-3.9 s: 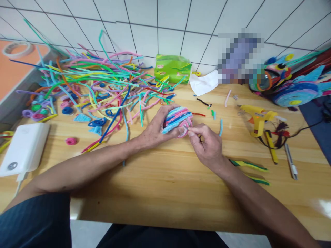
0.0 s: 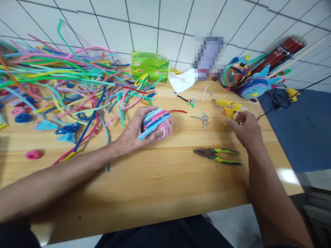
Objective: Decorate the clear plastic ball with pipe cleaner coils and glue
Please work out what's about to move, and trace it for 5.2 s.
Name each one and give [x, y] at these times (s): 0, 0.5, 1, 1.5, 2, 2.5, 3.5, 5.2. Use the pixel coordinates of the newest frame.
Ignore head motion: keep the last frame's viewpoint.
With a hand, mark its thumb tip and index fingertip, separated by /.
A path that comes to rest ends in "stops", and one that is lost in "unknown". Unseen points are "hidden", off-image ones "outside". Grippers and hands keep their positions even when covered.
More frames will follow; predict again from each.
yellow hot glue gun: [230, 108] [229, 105] [193, 130] [190, 132] [189, 133] [189, 132] [188, 132] hidden
right hand: [228, 121]/[238, 117] [215, 116]/[215, 113] [194, 139]/[191, 133] [194, 141]/[191, 131] [197, 141]/[191, 137] stops

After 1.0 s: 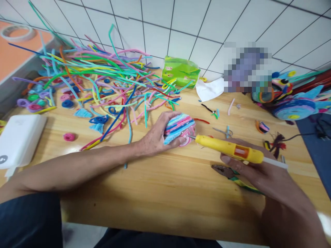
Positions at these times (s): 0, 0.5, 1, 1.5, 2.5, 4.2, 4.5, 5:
small metal scissors: [224, 133] [224, 133] [224, 133] [224, 133] [224, 133] [224, 133] [221, 131] [234, 128]
yellow hot glue gun: [229, 149] [228, 150] [233, 152] [233, 152] [234, 152] hidden [266, 129] [266, 129]

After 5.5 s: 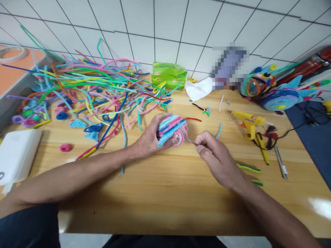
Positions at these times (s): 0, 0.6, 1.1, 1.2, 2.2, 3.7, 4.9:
small metal scissors: [192, 143] [190, 141] [184, 145] [185, 145] [186, 143] [196, 150] [196, 151]
right hand: [200, 145]/[200, 150] [193, 143]/[190, 146] [191, 148]/[182, 145] [192, 147]/[182, 145] [194, 147]/[182, 145] [193, 144]/[183, 142] [192, 144]/[184, 143]

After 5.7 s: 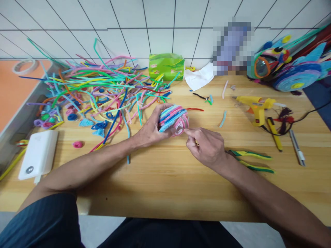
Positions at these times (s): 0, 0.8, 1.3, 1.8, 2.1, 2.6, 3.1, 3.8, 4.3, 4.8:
small metal scissors: [194, 140] [194, 140] [188, 137] [188, 137] [189, 137] [190, 136] [190, 134] [188, 135] stops
right hand: [194, 135]/[181, 133] [193, 136]/[182, 132] [185, 135]/[176, 128] [185, 134]/[175, 128] [184, 134]/[174, 129] [185, 134]/[174, 128] [184, 134]/[174, 126] [181, 135]/[172, 125] stops

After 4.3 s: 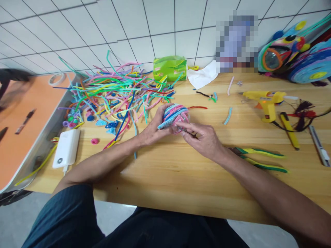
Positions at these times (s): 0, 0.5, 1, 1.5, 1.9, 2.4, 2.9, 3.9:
small metal scissors: [188, 132] [188, 133] [189, 133] [189, 135] [189, 135] [195, 133] [192, 131] [192, 133]
right hand: [184, 132]/[174, 123] [183, 132]/[174, 124] [185, 132]/[174, 124] [185, 133]/[172, 125] [184, 133]/[172, 124] [187, 132]/[185, 125] [184, 130]/[181, 129] [184, 130]/[180, 132]

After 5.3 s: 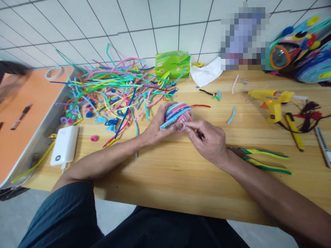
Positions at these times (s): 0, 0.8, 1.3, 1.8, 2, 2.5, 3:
small metal scissors: [195, 132] [202, 125] [202, 119] hidden hidden hidden hidden
right hand: [188, 128]/[182, 127] [194, 122]/[191, 120] [190, 122]/[193, 110] [184, 119]/[188, 108] [185, 117]/[189, 107] [185, 117]/[190, 108] [188, 114]/[193, 108]

